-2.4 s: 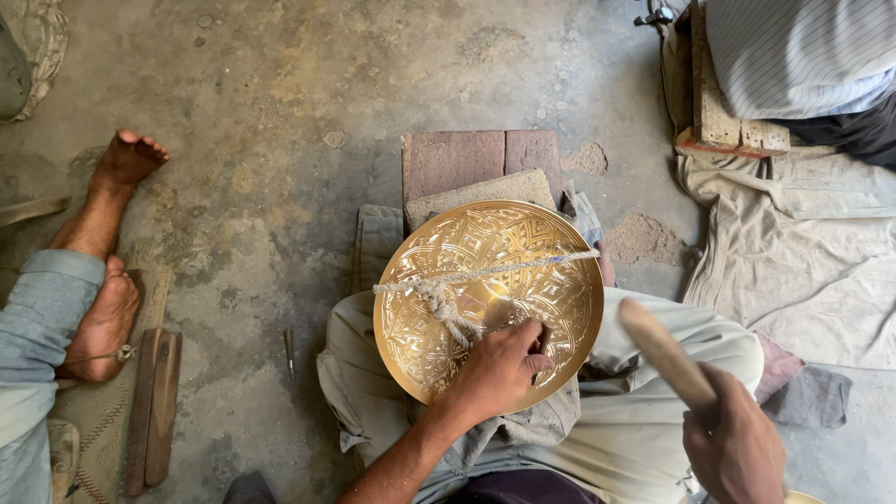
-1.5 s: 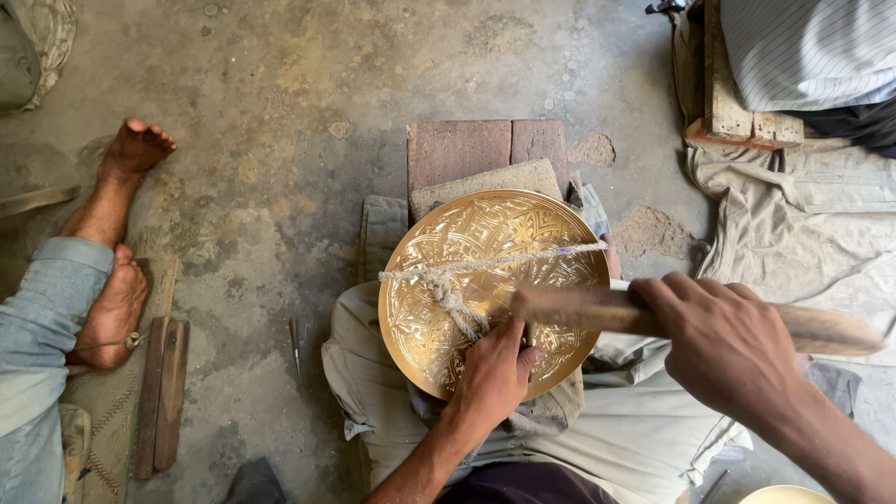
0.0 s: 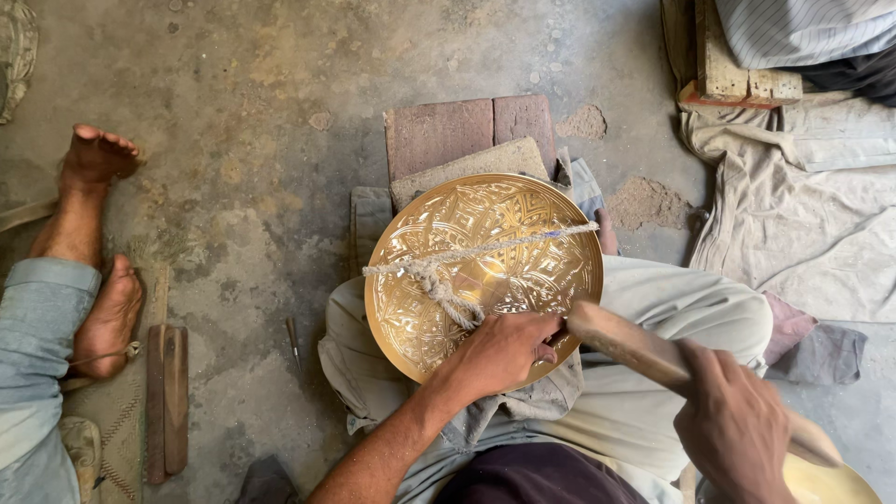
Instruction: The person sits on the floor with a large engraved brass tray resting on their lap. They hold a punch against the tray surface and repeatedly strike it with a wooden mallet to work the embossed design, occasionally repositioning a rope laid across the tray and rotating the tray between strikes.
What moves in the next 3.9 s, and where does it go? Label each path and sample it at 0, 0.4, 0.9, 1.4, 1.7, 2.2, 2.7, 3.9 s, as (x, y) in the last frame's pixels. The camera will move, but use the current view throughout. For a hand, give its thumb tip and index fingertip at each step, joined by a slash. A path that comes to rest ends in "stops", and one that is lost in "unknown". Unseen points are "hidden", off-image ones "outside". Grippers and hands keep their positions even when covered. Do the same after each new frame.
wooden mallet stick: (700, 381) (707, 373) (689, 331) (691, 326) (703, 347) (693, 409) (697, 383) (622, 301)
metal engraving punch: (556, 337) (557, 337) (534, 325) (522, 325) (533, 325) (563, 349) (540, 329) (500, 326)
left hand: (562, 356)/(552, 338) (558, 358)/(552, 338) (542, 344)/(532, 326) (537, 344)/(521, 326) (544, 347)/(531, 329) (548, 367)/(551, 351) (545, 349)/(535, 326) (504, 349)/(495, 333)
right hand: (686, 387)/(693, 347) (683, 383)/(699, 343) (678, 331)/(656, 297) (672, 321)/(650, 292) (687, 348)/(678, 308) (664, 416)/(689, 378) (666, 399)/(697, 360) (636, 344)/(607, 306)

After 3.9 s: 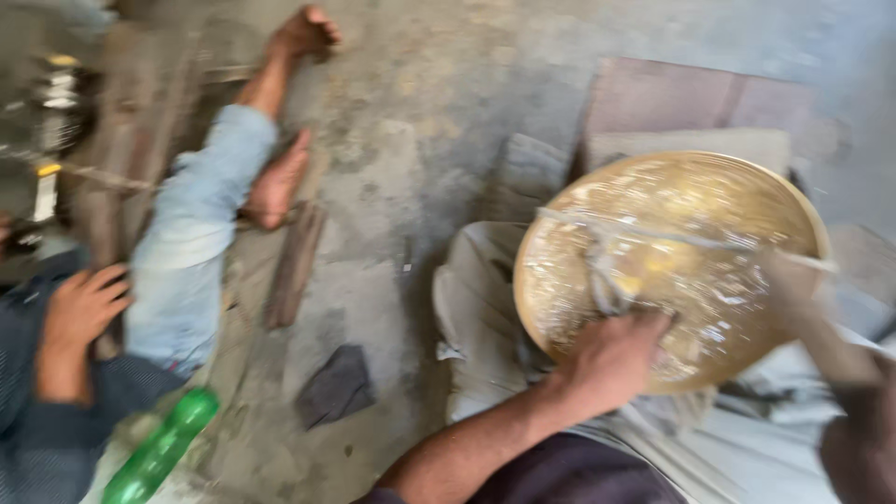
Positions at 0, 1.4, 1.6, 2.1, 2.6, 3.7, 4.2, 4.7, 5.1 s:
wooden mallet stick: (847, 357) (798, 321) (869, 367) outside outside outside outside outside outside
metal engraving punch: (669, 325) (610, 334) (637, 334) (710, 333) (708, 335) (703, 336) (711, 334) (675, 324) (686, 331)
left hand: (664, 349)/(659, 329) (635, 336)/(614, 319) (657, 337)/(644, 315) (715, 358)/(717, 328) (711, 359)/(707, 332) (707, 360)/(705, 333) (714, 356)/(709, 331) (688, 346)/(674, 324) (689, 358)/(681, 331)
right hand: (844, 410)/(820, 354) (789, 330)/(766, 286) (848, 361)/(811, 312) outside outside outside outside (890, 439)/outside (878, 398)/outside

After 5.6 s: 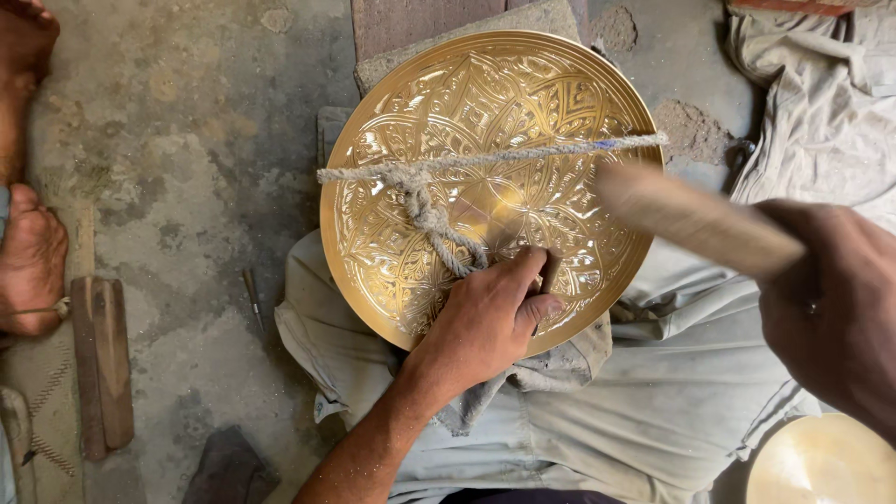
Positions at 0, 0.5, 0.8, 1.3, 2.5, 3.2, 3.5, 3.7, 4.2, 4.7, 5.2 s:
wooden mallet stick: (770, 252) (762, 282) (792, 264) (778, 285) (801, 289) (804, 284) (852, 282) (879, 323) outside (821, 261) (738, 232)
metal engraving punch: (547, 270) (551, 274) (557, 274) (563, 273) (564, 280) (552, 281) (555, 284) (550, 294) (512, 296) (501, 283) (502, 282)
left hand: (560, 302)/(543, 274) (563, 302)/(544, 278) (564, 302)/(553, 271) (570, 301)/(553, 275) (574, 311)/(554, 287) (565, 313)/(546, 283) (572, 313)/(554, 280) (568, 318)/(546, 296) (543, 312)/(521, 301) (530, 306)/(499, 297) (527, 302)/(497, 296)
right hand: (771, 266)/(763, 219) (779, 282)/(747, 237) (781, 293)/(782, 229) (782, 288)/(756, 250) (789, 295)/(753, 261) (800, 312)/(770, 268) (818, 306)/(802, 245) (836, 336)/(798, 258) (871, 329)/(853, 257) (796, 259)/(780, 207) (730, 238)/(699, 207)

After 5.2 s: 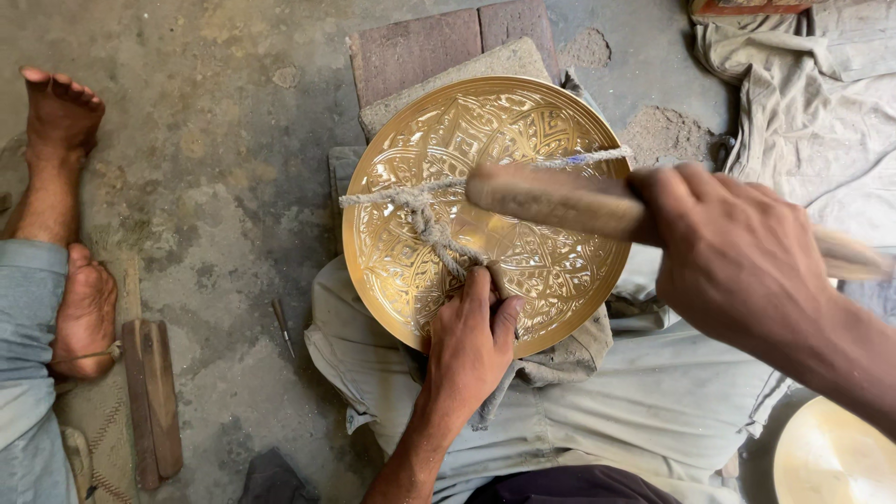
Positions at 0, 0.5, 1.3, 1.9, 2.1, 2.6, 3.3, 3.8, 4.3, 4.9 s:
wooden mallet stick: (672, 221) (661, 206) (733, 315) (727, 302) (767, 311) (742, 309) (747, 334) (651, 385) stops
metal engraving punch: (497, 283) (496, 279) (574, 281) (568, 259) (406, 259) (298, 308) (321, 351) (355, 291) (350, 307) (379, 353)
knotted white rope: (448, 186) (448, 186) (448, 186) (448, 186) (448, 186) (448, 186) (448, 186) (448, 186) (448, 186) (486, 315)
left hand: (520, 298)/(494, 295) (520, 295)/(496, 293) (564, 300)/(566, 280) (565, 279)/(555, 254) (428, 270)/(422, 258) (317, 311)/(305, 313) (344, 348)/(337, 352) (374, 283)/(356, 269) (368, 286)/(342, 273) (397, 320)/(382, 329)
right hand: (678, 226)/(652, 204) (689, 224)/(672, 191) (720, 330)/(723, 284) (735, 323)/(723, 278) (719, 333)/(746, 316) (716, 327)/(745, 306) (725, 348)/(760, 323) (662, 254)/(675, 215) (646, 215)/(652, 191) (647, 255)/(633, 269)

